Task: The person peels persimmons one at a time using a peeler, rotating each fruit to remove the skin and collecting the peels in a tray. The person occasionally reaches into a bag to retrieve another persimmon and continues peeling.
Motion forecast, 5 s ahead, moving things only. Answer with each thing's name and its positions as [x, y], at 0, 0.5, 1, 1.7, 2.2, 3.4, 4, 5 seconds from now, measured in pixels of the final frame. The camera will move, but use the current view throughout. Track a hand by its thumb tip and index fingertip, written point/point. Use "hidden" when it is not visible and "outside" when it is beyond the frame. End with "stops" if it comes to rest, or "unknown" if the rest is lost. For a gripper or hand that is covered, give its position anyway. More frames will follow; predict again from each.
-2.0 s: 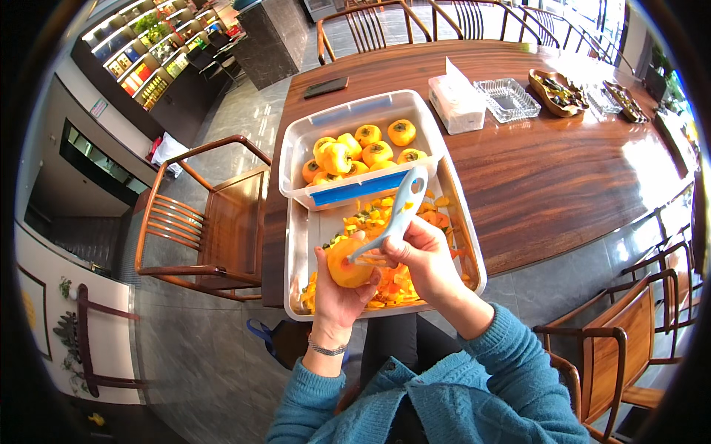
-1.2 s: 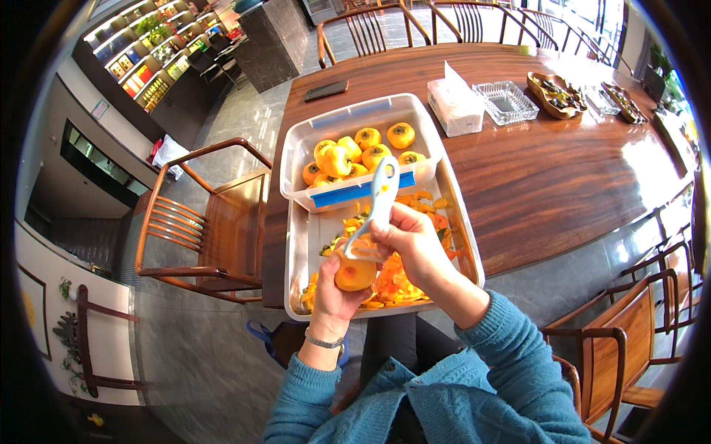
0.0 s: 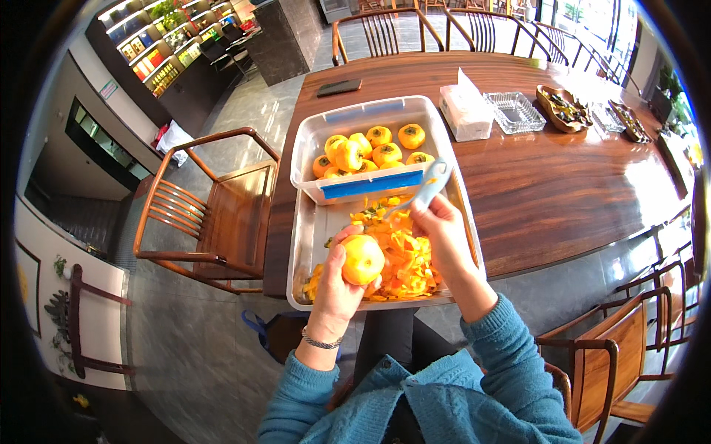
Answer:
orange persimmon: [361, 260] [373, 257] [351, 243] [354, 240] [371, 245] [367, 245] [370, 256] [374, 265]
light blue peeler: [420, 200] [409, 226] [435, 199] [418, 210] [420, 209] [399, 214] [414, 197] [405, 209]
left hand: [336, 247]/[356, 233] [389, 279]/[370, 240] [352, 249]/[343, 220] [338, 239]/[354, 222] [360, 244]/[366, 225] [355, 242]/[361, 223] [363, 259]/[365, 227] [389, 280]/[375, 236]
right hand: [405, 210]/[404, 205] [417, 217]/[401, 219] [418, 207]/[408, 204] [404, 227]/[407, 220] [413, 219]/[405, 217] [391, 221]/[383, 217] [408, 202]/[404, 205] [400, 215]/[393, 214]

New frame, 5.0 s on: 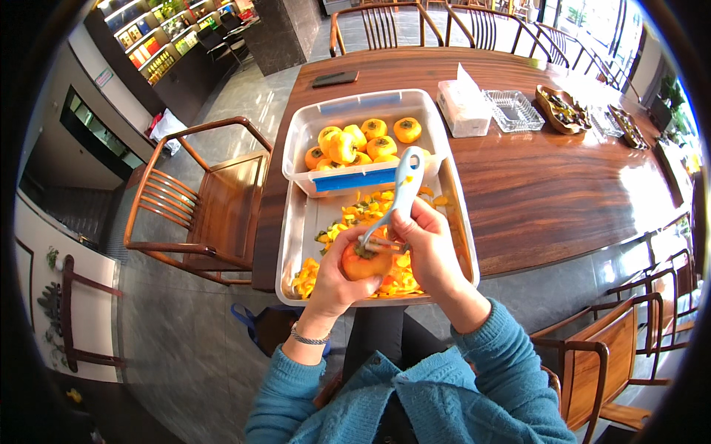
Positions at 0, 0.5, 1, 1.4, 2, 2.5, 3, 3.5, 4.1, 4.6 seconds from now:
orange persimmon: [366, 261] [361, 246] [359, 245] [351, 235] [369, 268] [369, 246] [357, 254] [357, 254] [357, 257] [356, 246]
light blue peeler: [399, 204] [421, 190] [419, 191] [401, 206] [392, 202] [408, 202] [389, 214] [425, 190] [388, 218] [407, 205]
left hand: [381, 277]/[368, 232] [365, 268]/[360, 223] [341, 250]/[357, 221] [352, 242]/[341, 208] [354, 269]/[370, 236] [350, 240]/[354, 211] [377, 272]/[361, 227] [359, 279]/[361, 228] [377, 275]/[363, 232] [366, 264]/[356, 224]
right hand: [394, 211]/[386, 209] [408, 202]/[412, 197] [416, 195]/[407, 194] [406, 203]/[394, 202] [387, 214]/[380, 207] [410, 200]/[402, 205] [386, 222]/[377, 216] [417, 198]/[410, 194] [385, 231]/[379, 223] [404, 215]/[394, 208]

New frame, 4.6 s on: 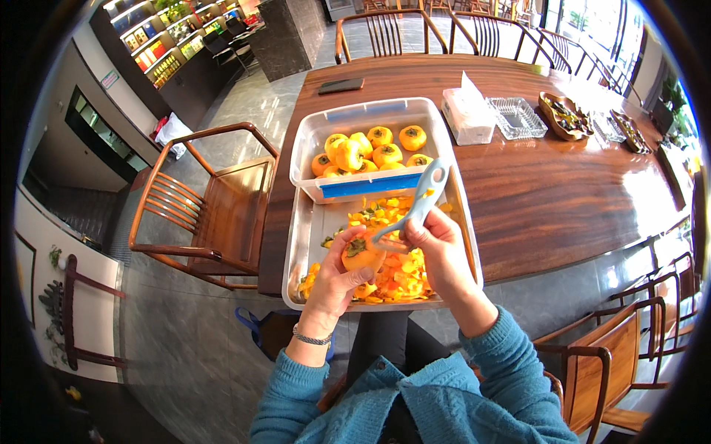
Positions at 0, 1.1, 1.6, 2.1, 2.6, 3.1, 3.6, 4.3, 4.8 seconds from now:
orange persimmon: [362, 252] [361, 266] [371, 265] [371, 276] [366, 262] [365, 255] [360, 257] [385, 268] [375, 241]
light blue peeler: [413, 212] [418, 208] [409, 217] [387, 229] [398, 226] [422, 205] [390, 225] [420, 218] [416, 219]
left hand: [372, 269]/[362, 230] [368, 278]/[363, 242] [379, 283]/[373, 238] [369, 295]/[376, 249] [361, 278]/[367, 239] [332, 244]/[363, 234] [378, 277]/[365, 235] [384, 292]/[389, 248] [381, 257]/[354, 212]
right hand: [410, 222]/[400, 215] [411, 214]/[403, 214] [409, 220]/[403, 224] [386, 232]/[377, 236] [397, 233]/[390, 231] [418, 209]/[411, 211] [385, 238]/[375, 232] [407, 228]/[400, 219] [397, 229]/[399, 218]

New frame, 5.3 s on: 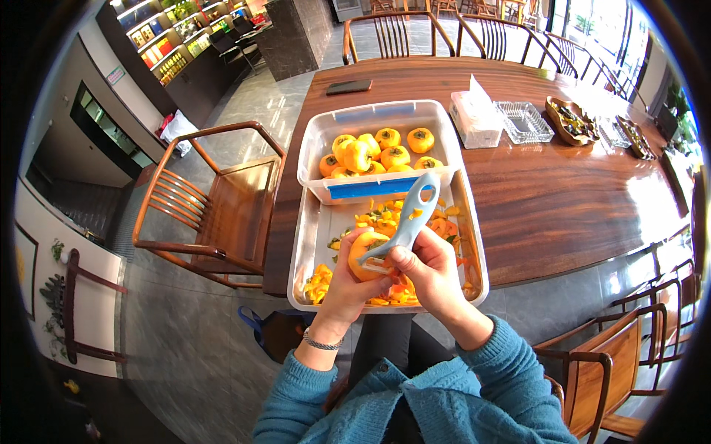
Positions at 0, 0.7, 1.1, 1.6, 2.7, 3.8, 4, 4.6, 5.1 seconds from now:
orange persimmon: [370, 255] [364, 262] [361, 261] [359, 264] [361, 268] [357, 274] [358, 266] [361, 254] [365, 262]
light blue peeler: [403, 230] [401, 235] [440, 219] [401, 235] [397, 256] [402, 247] [430, 220] [432, 214] [413, 229]
left hand: [393, 275]/[368, 230] [381, 275]/[367, 235] [360, 276]/[371, 241] [372, 275]/[368, 245] [367, 274]/[366, 245] [354, 289]/[370, 250] [353, 285]/[369, 245] [350, 263]/[357, 228] [380, 281]/[369, 239]
right hand: [391, 252]/[386, 238] [385, 259]/[384, 247] [416, 237]/[418, 229] [386, 260]/[382, 244] [382, 275]/[382, 262] [393, 269]/[388, 255] [424, 232]/[417, 223] [426, 218]/[417, 214] [406, 243]/[398, 234]

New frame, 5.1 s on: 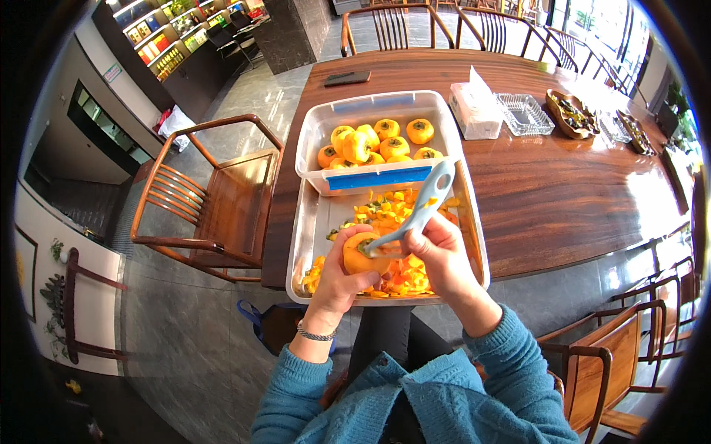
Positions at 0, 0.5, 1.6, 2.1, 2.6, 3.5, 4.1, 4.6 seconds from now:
orange persimmon: [364, 254] [368, 268] [373, 261] [389, 257] [365, 246] [373, 262] [372, 252] [382, 265]
light blue peeler: [413, 220] [402, 240] [437, 231] [426, 215] [436, 209] [399, 238] [392, 248] [428, 203]
left hand: [379, 273]/[368, 230] [367, 282]/[375, 240] [367, 264]/[378, 238] [376, 257]/[387, 228] [384, 266]/[361, 220] [396, 283]/[385, 239] [372, 260]/[388, 241] [388, 273]/[390, 243]
right hand: [406, 234]/[398, 225] [396, 257]/[388, 241] [412, 243]/[415, 234] [415, 222]/[410, 212] [418, 219]/[414, 211] [388, 265]/[383, 246] [386, 265]/[388, 253] [417, 221]/[420, 219]

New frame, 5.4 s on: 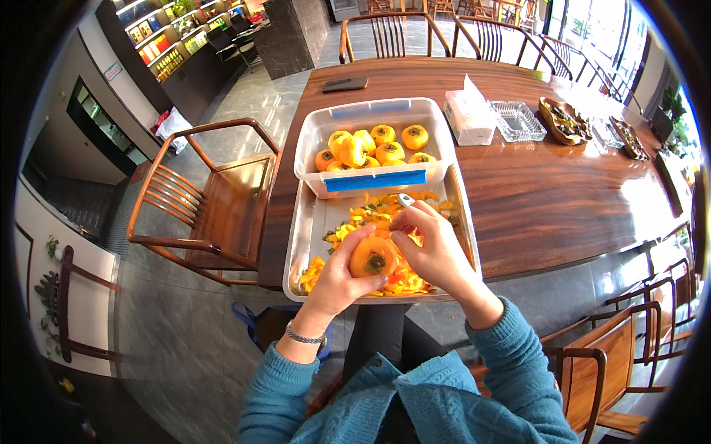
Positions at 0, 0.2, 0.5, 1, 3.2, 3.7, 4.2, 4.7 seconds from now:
orange persimmon: [373, 259] [371, 256] [353, 199] [370, 159] hidden hidden hidden hidden
small orange peel scrap: hidden hidden hidden hidden hidden [462, 311] [541, 319] hidden
left hand: [388, 278]/[377, 230] [386, 273]/[375, 229] [370, 214]/[357, 178] [386, 168]/[386, 141] [438, 320]/[438, 317] [465, 314]/[463, 314] [532, 318]/[543, 315] [383, 269]/[396, 254]
right hand: [390, 240]/[391, 233] [394, 250]/[391, 244] [435, 249]/[433, 247] [479, 251]/[482, 232] unknown

